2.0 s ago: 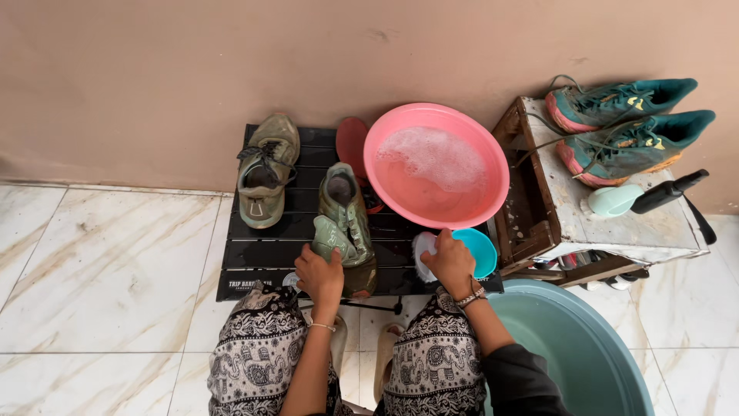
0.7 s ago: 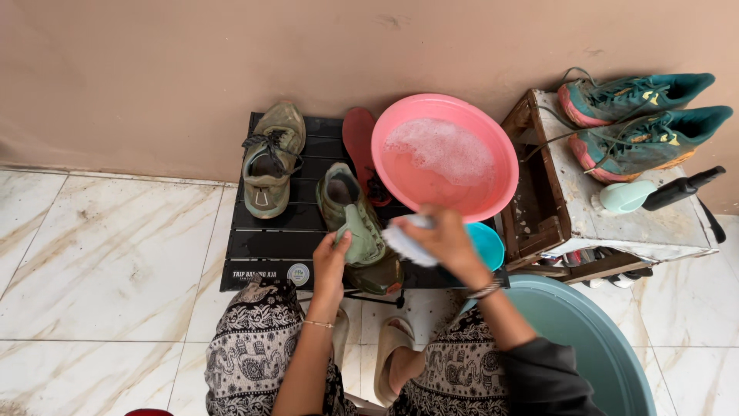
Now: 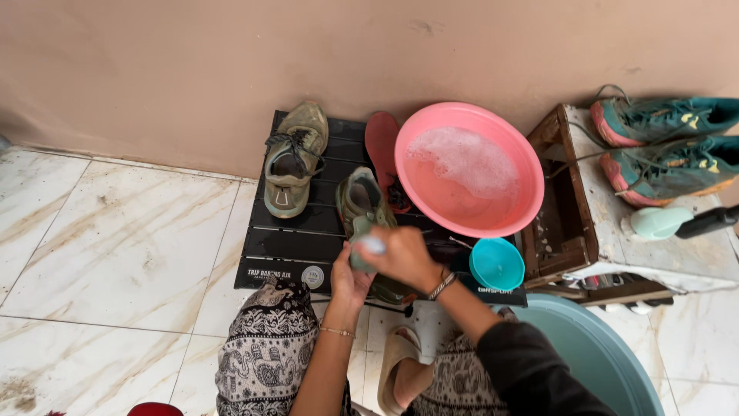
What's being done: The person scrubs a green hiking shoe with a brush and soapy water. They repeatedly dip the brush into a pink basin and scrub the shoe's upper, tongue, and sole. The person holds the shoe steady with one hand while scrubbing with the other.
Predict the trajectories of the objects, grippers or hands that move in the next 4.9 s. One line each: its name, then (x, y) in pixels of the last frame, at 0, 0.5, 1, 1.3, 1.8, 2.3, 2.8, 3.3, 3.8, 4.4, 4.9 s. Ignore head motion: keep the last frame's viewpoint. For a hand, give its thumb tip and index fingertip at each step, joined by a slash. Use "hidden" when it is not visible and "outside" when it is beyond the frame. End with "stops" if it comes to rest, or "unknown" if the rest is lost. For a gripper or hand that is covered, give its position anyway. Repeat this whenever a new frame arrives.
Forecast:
white scrub brush: (374, 244) (371, 235) (374, 237) (375, 234) (363, 264) (377, 249) (376, 251) (401, 216) (398, 235) (377, 244) (374, 241)
left hand: (348, 241)/(358, 241) (341, 239)/(358, 239) (346, 238)/(358, 238) (357, 242)/(362, 240) (342, 248)/(347, 250) (349, 245)/(359, 247) (346, 247)/(357, 249) (352, 250)/(350, 247) (351, 250)/(345, 247) (351, 254)/(356, 251) (354, 252)/(359, 247)
right hand: (357, 252)/(376, 247) (356, 240)/(375, 238) (360, 239)/(383, 244) (365, 236)/(382, 239) (349, 271)/(369, 271) (362, 254)/(383, 250) (361, 260)/(380, 259) (402, 236)/(404, 242) (407, 232)/(418, 204) (362, 253)/(377, 235) (363, 244)/(375, 228)

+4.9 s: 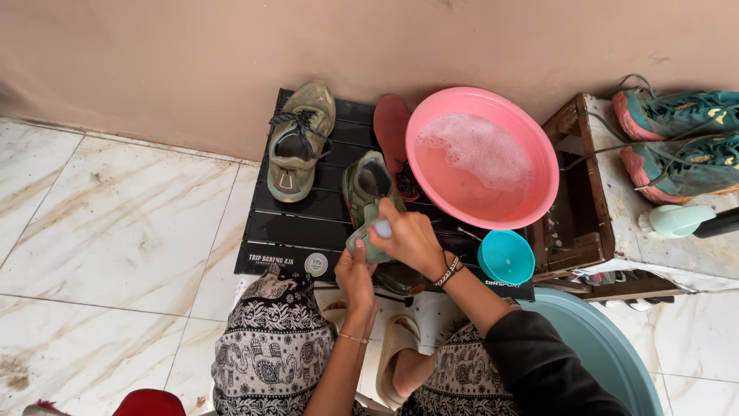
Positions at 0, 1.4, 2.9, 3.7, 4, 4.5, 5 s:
white scrub brush: (382, 230) (393, 246) (360, 226) (372, 223) (366, 228) (390, 238) (371, 248)
left hand: (360, 241)/(365, 236) (343, 245)/(348, 242) (364, 249)/(353, 245) (359, 253)/(357, 245) (360, 250)/(356, 244) (359, 253)/(343, 248) (355, 248)/(342, 245)
right hand: (370, 233)/(384, 217) (375, 256)/(386, 241) (347, 229)/(362, 235) (358, 236)/(375, 233) (353, 236)/(372, 237) (366, 233)/(383, 234) (361, 264)/(360, 249)

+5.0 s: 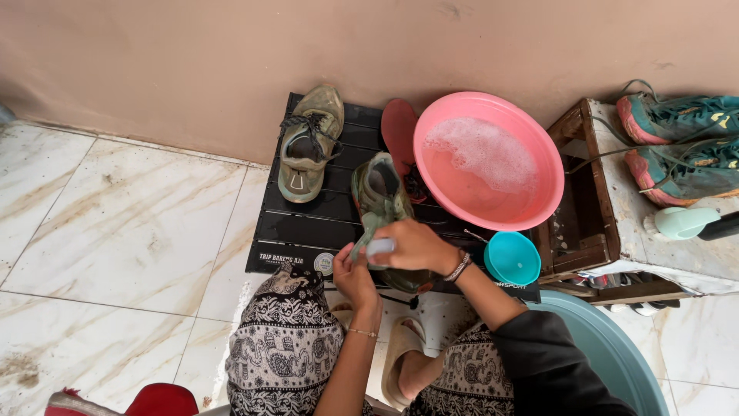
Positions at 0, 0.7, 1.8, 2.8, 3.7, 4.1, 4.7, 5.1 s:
white scrub brush: (380, 247) (387, 229) (381, 255) (404, 261) (438, 234) (418, 231) (423, 233) (420, 251)
left hand: (363, 249)/(350, 246) (360, 247)/(351, 247) (348, 251)/(351, 244) (348, 247)/(355, 240) (392, 233)/(391, 231) (379, 223)/(379, 218) (371, 226)/(371, 218) (370, 228)/(369, 221)
right hand: (370, 263)/(369, 248) (374, 243)/(380, 238) (368, 265)/(366, 257) (388, 263)/(392, 263) (420, 226)/(427, 220) (403, 242)/(407, 233) (410, 241)/(415, 234) (408, 255)/(412, 255)

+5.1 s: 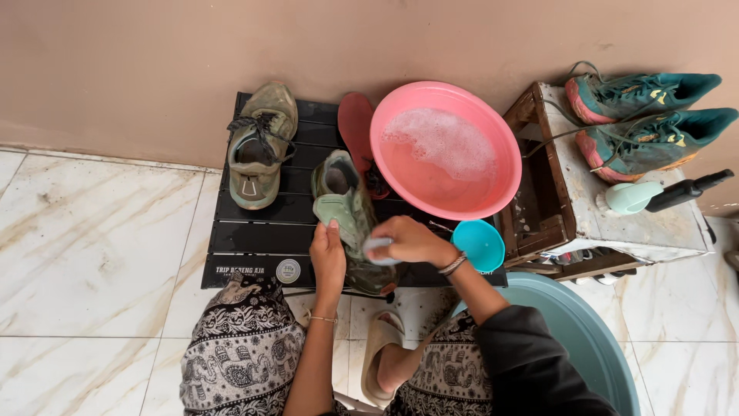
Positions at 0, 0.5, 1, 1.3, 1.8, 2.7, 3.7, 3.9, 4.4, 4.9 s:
white scrub brush: (381, 250) (413, 240) (477, 247) (474, 248) (448, 246) (375, 244) (376, 232) (369, 248) (387, 236) (391, 252)
small turquoise bowl: (477, 246) (477, 246) (477, 246) (477, 246) (451, 246) stops
left hand: (332, 228)/(331, 221) (337, 226)/(338, 217) (360, 231)/(344, 216) (353, 229)/(342, 215) (356, 228)/(344, 214) (340, 222)/(341, 216) stops
right hand: (369, 255)/(374, 253) (394, 235)/(399, 236) (461, 247)/(464, 249) (456, 245)/(465, 250) (429, 250)/(442, 250) (363, 253)/(377, 249) (366, 246)/(376, 243) (362, 263)/(369, 260) (373, 248)/(386, 239) (376, 266)/(389, 259)

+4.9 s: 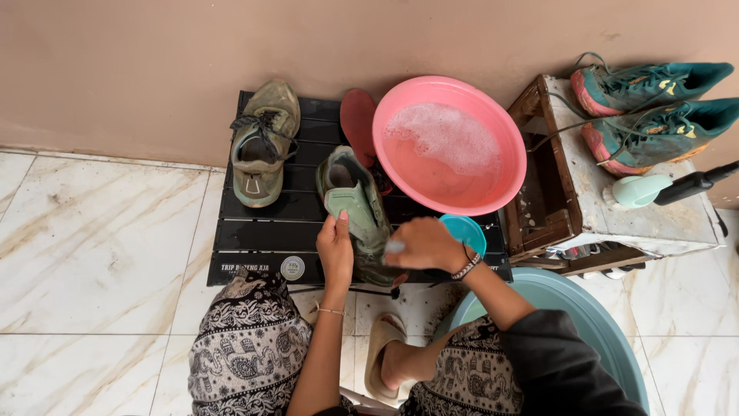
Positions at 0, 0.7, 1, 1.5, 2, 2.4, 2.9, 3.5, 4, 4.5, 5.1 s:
white scrub brush: (395, 248) (431, 221) (454, 242) (387, 250) (364, 251) (371, 254) (367, 249) (373, 252) (374, 236) (378, 247) (384, 264)
left hand: (341, 222)/(341, 213) (344, 227)/(340, 221) (387, 273)/(359, 274) (362, 258)/(372, 277) (354, 263)/(367, 273) (359, 264)/(369, 275) (355, 262)/(368, 274) (357, 262)/(370, 274) (357, 259)/(370, 274) (357, 258)/(358, 272) (362, 256)/(373, 275)
right hand: (380, 263)/(394, 255) (413, 232)/(428, 223) (445, 248)/(457, 240) (373, 262)/(387, 250) (350, 265)/(368, 257) (351, 265)/(366, 257) (358, 261)/(369, 257) (364, 265)/(376, 260) (368, 249)/(378, 243) (447, 235)/(463, 230) (373, 276)/(376, 265)

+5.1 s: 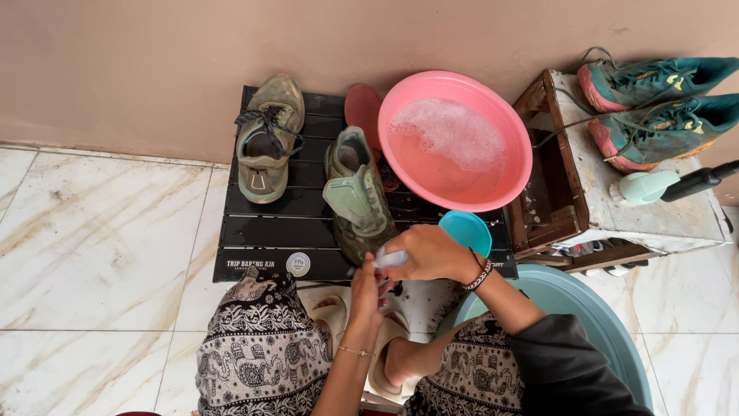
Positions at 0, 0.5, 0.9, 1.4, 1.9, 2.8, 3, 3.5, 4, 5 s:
white scrub brush: (391, 259) (389, 253) (399, 251) (392, 253) (399, 252) (457, 232) (401, 234) (456, 238) (415, 233) (416, 213)
left hand: (368, 251)/(379, 270) (371, 251)/(381, 266) (369, 250)/(378, 272) (368, 252)/(376, 272) (370, 249)/(380, 271) (394, 259)/(395, 263) (380, 241)/(385, 236) (355, 220)/(336, 218) (353, 223)/(342, 213) (375, 194)/(363, 201)
right hand: (381, 272)/(383, 261) (382, 276)/(372, 267) (392, 270)/(386, 259) (385, 271)/(382, 266) (392, 271)/(391, 258) (438, 229)/(447, 228) (397, 239)/(395, 237) (447, 243)/(450, 234) (405, 239)/(416, 229) (401, 219)/(415, 212)

